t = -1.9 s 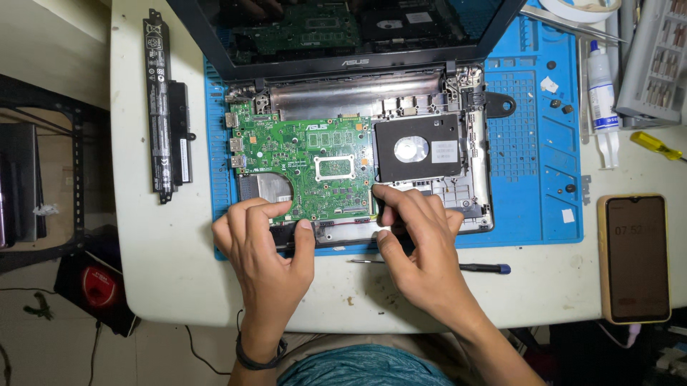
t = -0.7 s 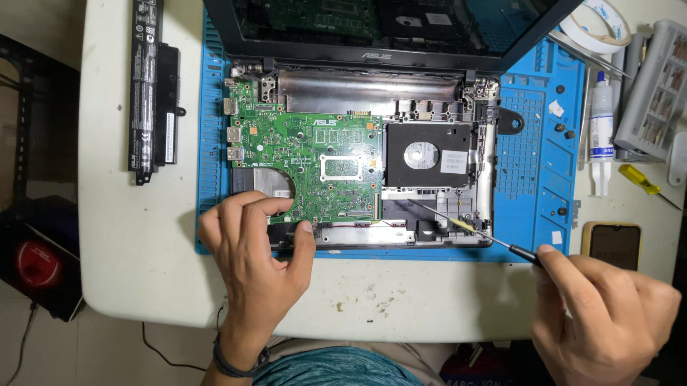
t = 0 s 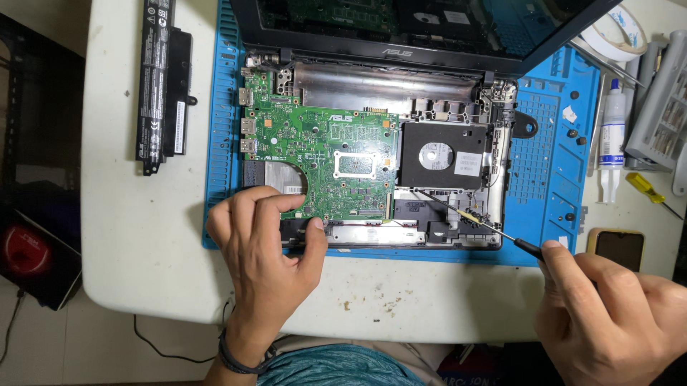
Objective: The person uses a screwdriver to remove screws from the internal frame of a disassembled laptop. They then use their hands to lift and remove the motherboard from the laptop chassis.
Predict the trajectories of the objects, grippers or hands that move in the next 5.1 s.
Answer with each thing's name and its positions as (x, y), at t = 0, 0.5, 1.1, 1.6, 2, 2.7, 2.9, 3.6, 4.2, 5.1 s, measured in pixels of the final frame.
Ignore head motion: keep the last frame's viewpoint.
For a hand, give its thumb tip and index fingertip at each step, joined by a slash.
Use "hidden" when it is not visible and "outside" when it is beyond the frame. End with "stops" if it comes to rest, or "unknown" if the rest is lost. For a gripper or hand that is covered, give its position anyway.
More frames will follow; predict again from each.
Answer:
black-handled precision screwdriver: (515, 242) (511, 236) (486, 212) (467, 206) (466, 197) (492, 191) (454, 207) (458, 204) (489, 193) (534, 207)
right hand: (567, 267)/(548, 244) (577, 271)/(541, 245) (538, 209)/(552, 231) (588, 199)/(539, 202) (578, 209)/(546, 204) (487, 186)/(524, 173) (513, 213)/(522, 219) (499, 200)/(484, 210) (522, 167)/(552, 188) (507, 193)/(485, 208)

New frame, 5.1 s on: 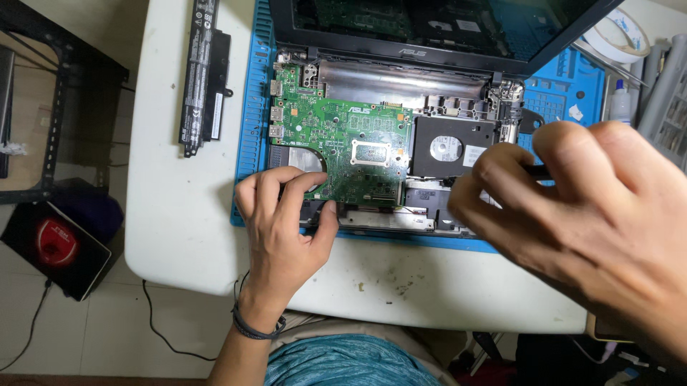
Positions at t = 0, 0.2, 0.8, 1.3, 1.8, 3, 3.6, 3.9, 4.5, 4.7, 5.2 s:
black-handled precision screwdriver: (535, 172) (490, 174) (504, 171) (490, 178) (492, 179) (559, 205) (569, 207) (531, 200) (518, 196) (525, 198) (521, 194)
left hand: (326, 201)/(324, 178) (327, 202)/(325, 178) (329, 202)/(325, 178) (329, 203)/(326, 180) (333, 204)/(330, 182) (447, 169)/(429, 193) (438, 163)/(434, 176) (421, 177)/(419, 176) (388, 218)/(379, 218) (390, 216)/(380, 216) (390, 212)/(379, 215)
right hand: (511, 161)/(491, 176) (510, 154)/(547, 183) (513, 158)/(551, 176) (497, 192)/(542, 173) (555, 184)/(535, 166) (577, 199)/(588, 209) (589, 209)/(594, 205) (550, 201)/(562, 200) (545, 189)/(547, 198) (546, 192)/(551, 200) (578, 205)/(544, 200)

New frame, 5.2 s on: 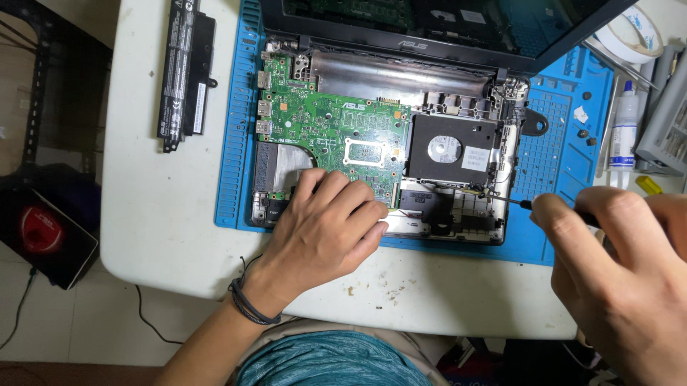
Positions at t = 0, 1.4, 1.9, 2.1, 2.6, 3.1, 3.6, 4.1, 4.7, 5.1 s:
black-handled precision screwdriver: (522, 203) (544, 195) (574, 249) (657, 277) (656, 314) (628, 291) (570, 219) (565, 214) (562, 213) (559, 218)
left hand: (383, 216)/(371, 218) (387, 208)/(384, 209) (460, 220)/(460, 218) (496, 225)/(497, 220) (552, 233)/(554, 257) (404, 259)/(416, 248) (301, 195)/(307, 187) stops
right hand: (582, 218)/(546, 211) (594, 206)/(587, 184) (620, 266)/(606, 251) (681, 295)/(668, 287) (676, 328)/(674, 316) outside outside/(669, 238) (678, 254)/(663, 236) (674, 257)/(661, 236) (672, 262)/(656, 242)

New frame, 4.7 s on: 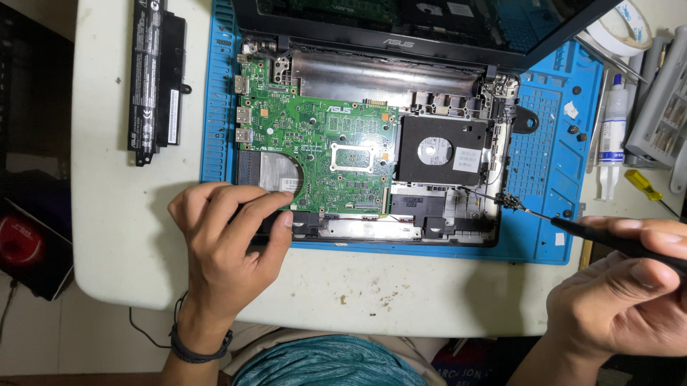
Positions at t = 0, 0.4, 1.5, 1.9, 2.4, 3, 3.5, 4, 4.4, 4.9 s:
black-handled precision screwdriver: (553, 220) (550, 224) (543, 210) (541, 203) (549, 208) (558, 204) (562, 205) (555, 202) (548, 192) (553, 197)
right hand: (668, 267)/(653, 242) (666, 272)/(648, 247) (598, 220)/(623, 224) (638, 214)/(612, 203) (647, 216)/(628, 226) (614, 211)/(603, 198) (593, 216)/(630, 180) (586, 211)/(614, 215) (642, 179)/(606, 171) (575, 212)/(602, 196)

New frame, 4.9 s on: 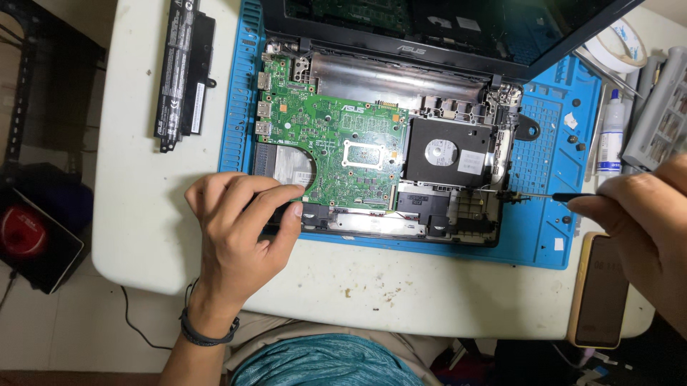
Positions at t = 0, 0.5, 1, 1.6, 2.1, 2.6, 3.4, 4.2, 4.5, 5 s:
black-handled precision screwdriver: (554, 196) (557, 196) (559, 196) (560, 248) (557, 302) (462, 332) (547, 278) (595, 229) (585, 160) (577, 145)
left hand: (294, 200)/(301, 193) (294, 200)/(301, 193) (293, 199)/(301, 193) (359, 247)/(357, 218) (450, 291)/(458, 285) (468, 305)/(446, 313) (448, 306)/(441, 310) (343, 230)/(340, 236) (349, 232)/(341, 238) (347, 225)/(337, 235)

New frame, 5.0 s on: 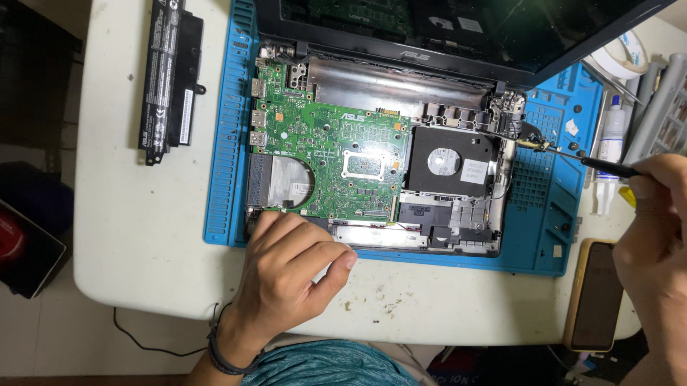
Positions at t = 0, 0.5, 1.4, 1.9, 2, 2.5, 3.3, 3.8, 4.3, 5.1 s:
black-handled precision screwdriver: (583, 160) (583, 142) (576, 113) (579, 112) (575, 105) (575, 109) (582, 113) (588, 192) (495, 285) (456, 353)
left hand: (351, 248)/(340, 257) (352, 249)/(340, 256) (350, 249)/(341, 256) (352, 249)/(342, 256) (351, 250)/(341, 257) (348, 251)/(339, 259) (352, 251)/(342, 258) (345, 265)/(349, 248) (392, 282)/(397, 271) (446, 324)/(457, 286)
right hand: (648, 179)/(633, 173) (630, 153)/(623, 141) (600, 107)/(616, 113) (597, 110)/(634, 85) (606, 98)/(613, 93) (604, 96)/(615, 108) (588, 115)/(593, 107) (640, 196)/(619, 191) (528, 280)/(518, 287) (454, 328)/(439, 314)

